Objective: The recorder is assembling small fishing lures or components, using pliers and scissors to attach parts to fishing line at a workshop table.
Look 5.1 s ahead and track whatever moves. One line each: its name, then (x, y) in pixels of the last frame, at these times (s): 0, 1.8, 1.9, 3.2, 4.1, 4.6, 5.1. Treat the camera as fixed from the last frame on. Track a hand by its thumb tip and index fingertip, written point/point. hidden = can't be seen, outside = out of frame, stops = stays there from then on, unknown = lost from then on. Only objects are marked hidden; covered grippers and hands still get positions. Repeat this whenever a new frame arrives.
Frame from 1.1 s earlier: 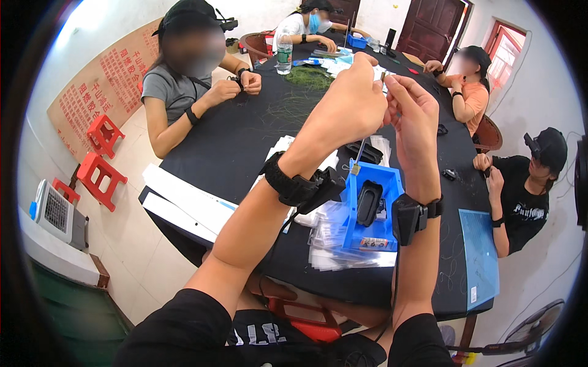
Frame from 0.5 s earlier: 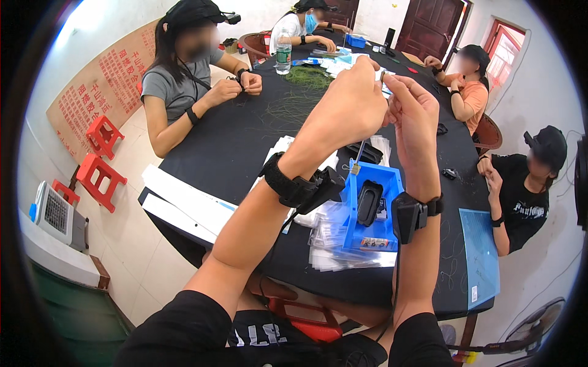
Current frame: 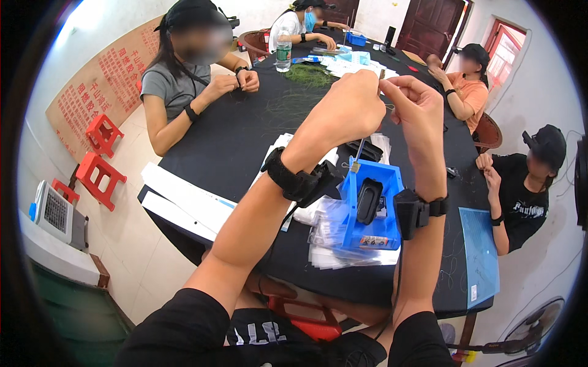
clear plastic sleeve bag: hidden (330, 209) (330, 209) (375, 154) (444, 127) (408, 101) (418, 107)
thin fishing line with hooks: (380, 83) hidden hidden (392, 100) stops
left hand: (372, 90)/(370, 99) (387, 110)/(370, 111) (388, 108)/(371, 109) (396, 144)/(391, 107) (398, 107)/(381, 120) (392, 109)/(373, 115) (395, 109)/(371, 117)
right hand: (384, 83)/(382, 85) (333, 223)/(334, 212) (334, 224)/(334, 214) (391, 161)/(408, 170) (441, 116)/(447, 107) (406, 70)/(404, 62) (399, 79)/(396, 73)

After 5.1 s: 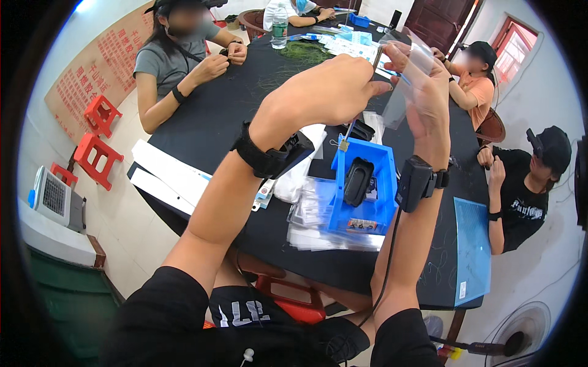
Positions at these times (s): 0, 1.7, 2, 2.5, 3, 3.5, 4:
clear plastic sleeve bag: (410, 83) (376, 76) (358, 85) (350, 102) (358, 42) (413, 105) (411, 125)
thin fishing line with hooks: (376, 72) (356, 42) (360, 45) (367, 49) hidden hidden hidden
left hand: (383, 83)/(357, 91) (346, 25)/(342, 39) (329, 14)/(326, 18) (366, 44)/(360, 41) (372, 2)/outside (424, 25)/(416, 29) (414, 15)/(414, 16)
right hand: (388, 52)/(387, 46) (367, 61)/(369, 52) (351, 104)/(350, 97) (342, 138)/(344, 133) (339, 111)/(346, 79) (481, 126)/(435, 69) (416, 124)/(412, 118)

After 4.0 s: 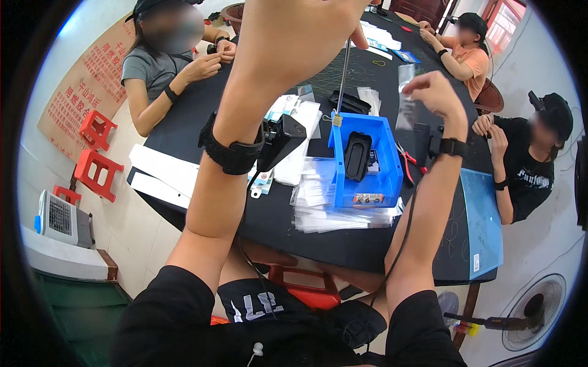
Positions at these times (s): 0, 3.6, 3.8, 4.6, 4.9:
thin fishing line with hooks: hidden hidden hidden (397, 23) outside
right hand: (412, 94)/(407, 89) (439, 177)/(441, 178) (446, 172)/(445, 172) outside (367, 19)/(350, 23)

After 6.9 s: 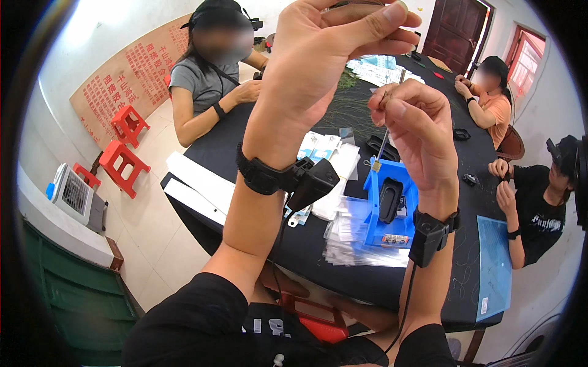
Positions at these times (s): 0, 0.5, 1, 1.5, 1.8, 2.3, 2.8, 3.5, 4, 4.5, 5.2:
thin fishing line with hooks: (397, 62) (395, 64) (408, 92) (407, 94) (413, 105) (409, 88) (412, 80) (414, 85) (416, 83) (419, 81) (404, 71)
left hand: (393, 5)/(391, 1) (381, 4)/outside (396, 88)/(410, 74) (397, 99)/(415, 66) (403, 107)/(424, 68) (407, 84)/(418, 56) (404, 73)/(414, 54) (402, 73)/(418, 56) (406, 78)/(418, 55) (412, 77)/(421, 54) (403, 67)/(413, 50)
right hand: (396, 107)/(384, 99) (399, 104)/(407, 88) (414, 109)/(428, 103) (420, 109)/(432, 102) (419, 111)/(432, 101) (429, 85)/(421, 84) (421, 83)/(407, 80) (427, 83)/(413, 93) (432, 82)/(418, 94) (430, 82)/(415, 93) (410, 82)/(405, 73)

